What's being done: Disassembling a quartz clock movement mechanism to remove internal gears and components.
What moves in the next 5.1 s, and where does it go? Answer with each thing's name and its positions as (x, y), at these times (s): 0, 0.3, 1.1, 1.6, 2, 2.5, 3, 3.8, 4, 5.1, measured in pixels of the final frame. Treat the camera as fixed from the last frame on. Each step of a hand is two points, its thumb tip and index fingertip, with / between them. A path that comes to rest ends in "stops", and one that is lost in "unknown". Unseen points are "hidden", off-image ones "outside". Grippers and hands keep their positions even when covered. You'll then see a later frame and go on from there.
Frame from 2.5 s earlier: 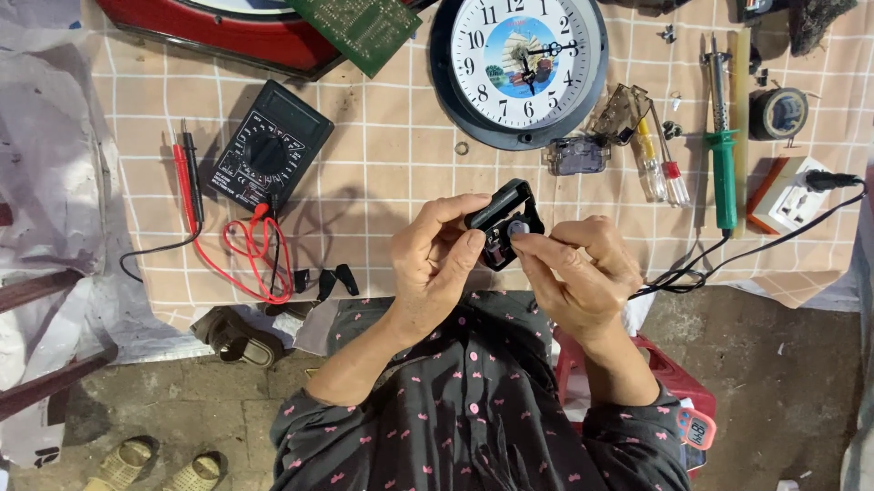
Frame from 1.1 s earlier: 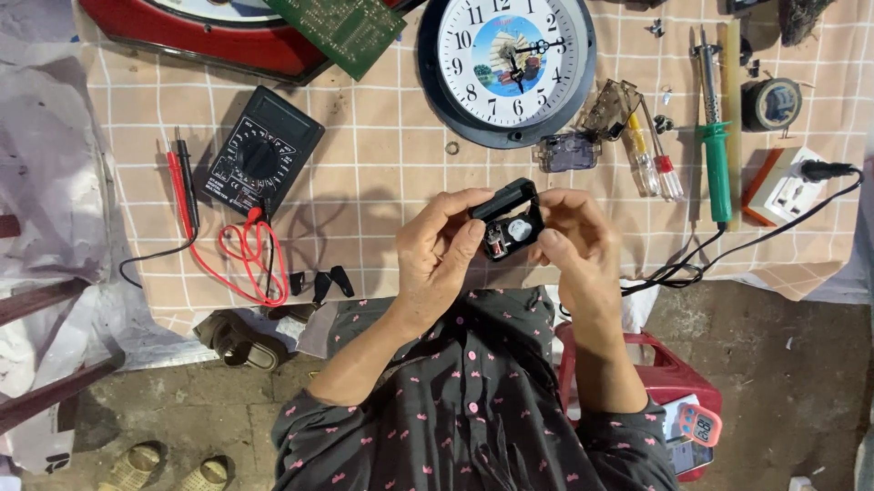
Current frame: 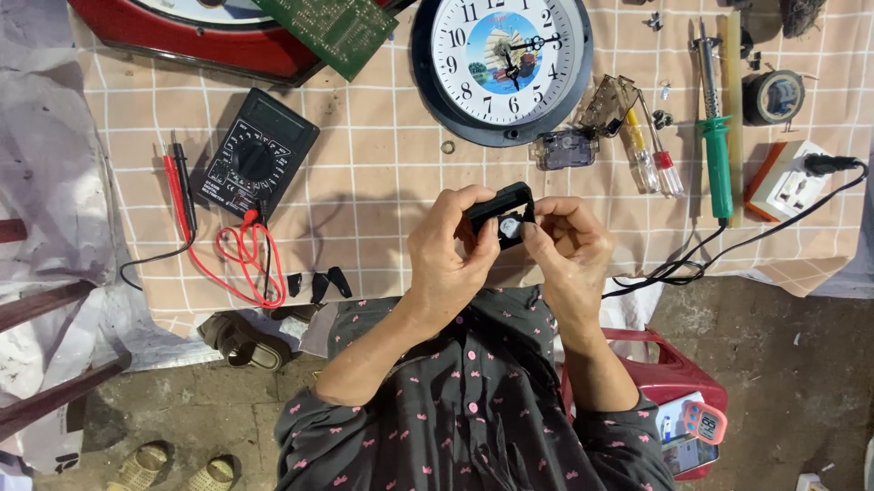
black quartz clock movement housing: (501, 217) (496, 213) (491, 211) (481, 209) (475, 201) (470, 197) stops
smoky translucent movement cover: (565, 149) (565, 149) (565, 149) (565, 149) (565, 149) (566, 150) (558, 173) (509, 210) (476, 206) (476, 202)
left hand: (491, 216)/(490, 193) (487, 210)/(489, 186) (445, 178)/(507, 162) (439, 175)/(502, 161) (431, 172)/(492, 155) (422, 171)/(483, 150) (420, 171)/(479, 147) (427, 172)/(472, 147) (427, 175)/(475, 142) (434, 190)/(475, 150)
right hand: (520, 220)/(531, 209) (511, 219)/(522, 212) (511, 213)/(523, 204) (508, 217)/(512, 207) (626, 195)/(626, 188) (582, 156)/(604, 151) (571, 185)/(571, 184) (488, 232)/(523, 204) (461, 236)/(496, 205) (462, 230)/(487, 205)

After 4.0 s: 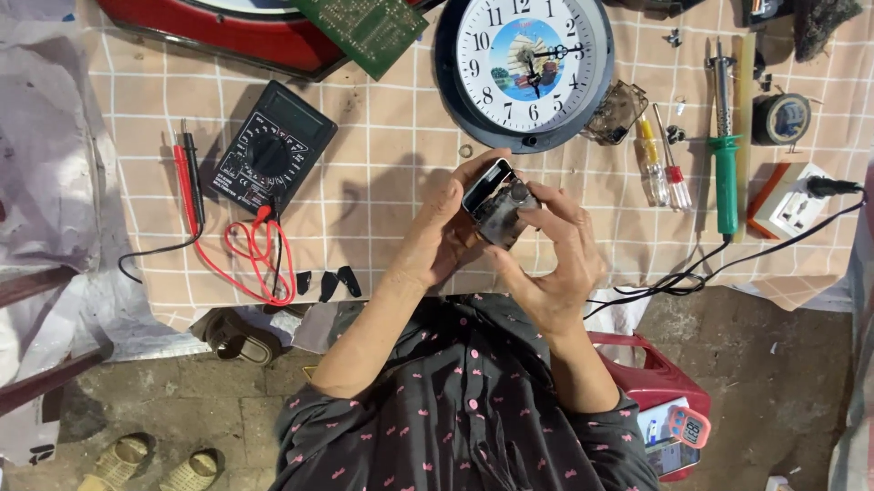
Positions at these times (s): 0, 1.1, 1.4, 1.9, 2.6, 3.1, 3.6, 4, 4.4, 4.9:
black quartz clock movement housing: (493, 196) (495, 199) (497, 202) (494, 196) (496, 197) (494, 191) (501, 209) (489, 213) (486, 219) (504, 211)
smoky translucent movement cover: (505, 214) (506, 209) (508, 212) (508, 200) (503, 206) (501, 201) (506, 218) (495, 225) (491, 228) (507, 221)
left hand: (457, 180)/(501, 148) (465, 196)/(502, 157) (483, 211)/(518, 176) (469, 189)/(482, 159) (470, 193)/(495, 167) (466, 185)/(496, 162) (464, 172)/(517, 158) (503, 214)/(500, 185) (527, 219)/(513, 192) (481, 204)/(504, 185)
right hand: (487, 243)/(523, 214) (487, 237)/(515, 213) (491, 237)/(515, 214) (484, 240)/(517, 186) (476, 217)/(497, 208) (474, 224)/(493, 207) (540, 223)/(527, 218) (503, 240)/(519, 235) (500, 240)/(514, 249) (534, 225)/(528, 234)

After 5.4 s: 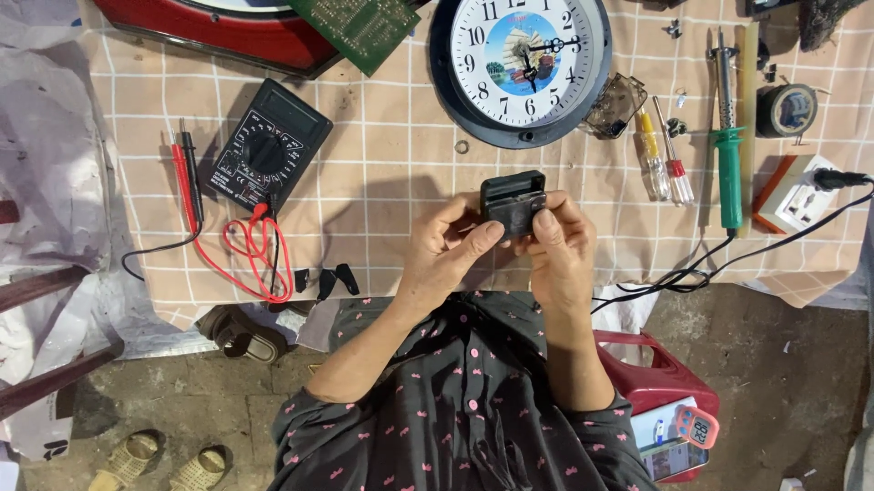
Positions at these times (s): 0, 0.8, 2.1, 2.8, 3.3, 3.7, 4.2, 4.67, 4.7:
black quartz clock movement housing: (513, 205) (520, 208) (529, 216) (533, 213) (541, 210) (527, 192) (560, 173) (551, 163) (551, 164)
smoky translucent movement cover: (518, 215) (522, 220) (530, 226) (535, 222) (543, 220) (526, 203) (561, 185) (553, 177) (553, 178)
left hand: (510, 226)/(506, 207) (491, 205)/(507, 211) (529, 211)/(525, 214) (532, 212)/(523, 220) (530, 202)/(532, 199) (505, 175)/(519, 160) (538, 179)/(541, 146) (521, 182)/(519, 139) (521, 182)/(519, 137)
right hand: (545, 210)/(534, 206) (550, 211)/(539, 208) (542, 222)/(534, 216) (560, 224)/(548, 219) (605, 224)/(565, 214) (619, 219)/(567, 202) (591, 199)/(580, 175) (573, 188)/(575, 161) (573, 188)/(573, 161)

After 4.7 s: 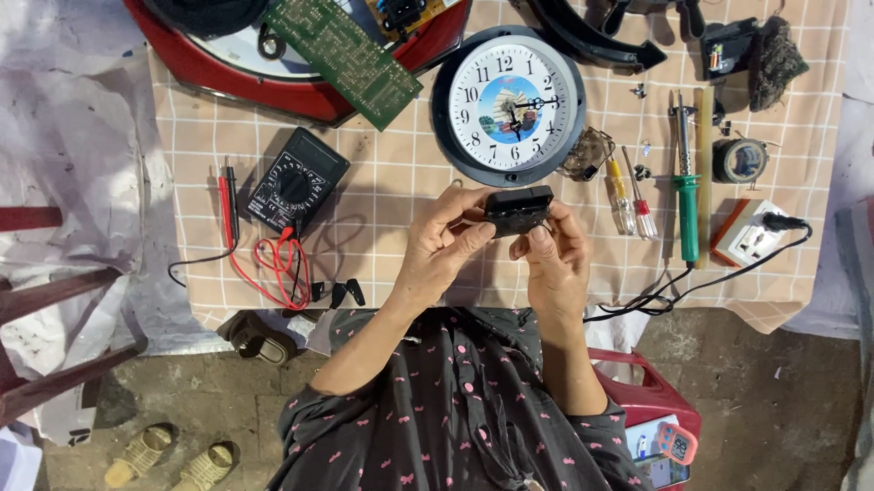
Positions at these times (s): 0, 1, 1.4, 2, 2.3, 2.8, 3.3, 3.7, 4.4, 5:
black quartz clock movement housing: (519, 210) (492, 224) (487, 217) (490, 222) (487, 222) (497, 223) (546, 214) (573, 215) stops
smoky translucent movement cover: (520, 221) (498, 233) (494, 223) (498, 232) (496, 227) (508, 226) (552, 216) (580, 219) stops
round clock dial with ship picture and dark rim: (508, 108) (508, 108) (508, 108) (508, 108) (508, 108) (508, 108) (508, 108) (511, 105) (537, 107) (522, 84)
left hand: (493, 225)/(492, 191) (486, 226)/(493, 183) (485, 211)/(487, 179) (487, 225)/(488, 194) (468, 221)/(481, 206) (492, 228)/(490, 220) (482, 216)/(495, 195) (488, 161)/(491, 162) (485, 182)/(491, 180) (500, 188)/(480, 157)
right hand: (538, 228)/(540, 206) (534, 233)/(542, 212) (489, 251)/(526, 217) (480, 249)/(513, 219) (482, 251)/(510, 216) (494, 252)/(516, 215) (541, 245)/(562, 212) (568, 246)/(588, 218) stops

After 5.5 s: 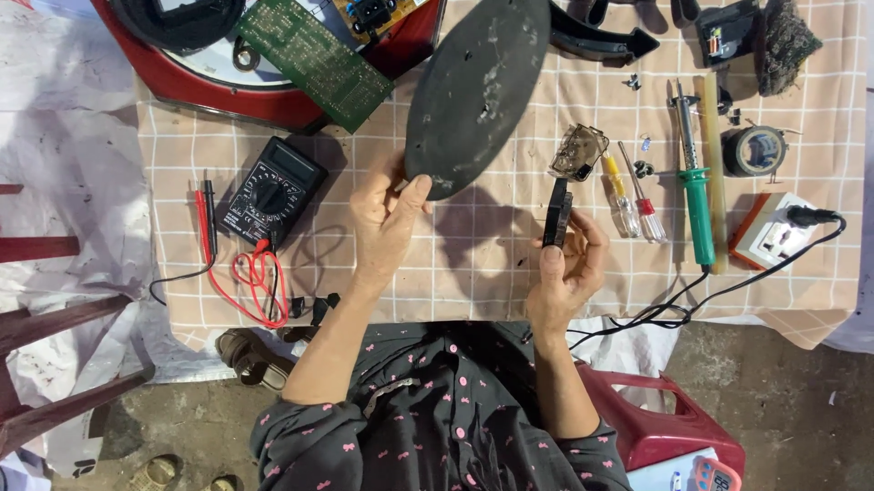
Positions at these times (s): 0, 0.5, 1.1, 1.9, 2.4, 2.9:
black quartz clock movement housing: (556, 214) (561, 215) (567, 215) (584, 224) (578, 224) (572, 221)
smoky translucent movement cover: (564, 218) (569, 219) (574, 219) (591, 228) (586, 229) (580, 225)
round clock dial with ship picture and dark rim: (478, 93) (487, 115) (486, 103) (486, 146) stops
round black plastic clock back: (178, 18) (178, 18) (178, 18) (178, 18) (195, 30) hidden
left hand: (431, 175)/(430, 160) (428, 189)/(435, 194) (457, 203)/(445, 186) (446, 208)/(454, 189) (213, 55)/(161, 1) unknown
right hand: (552, 248)/(579, 216) (556, 250)/(581, 217) (563, 253)/(586, 222) (581, 257)/(607, 228) (574, 258)/(599, 229) (569, 254)/(592, 226)

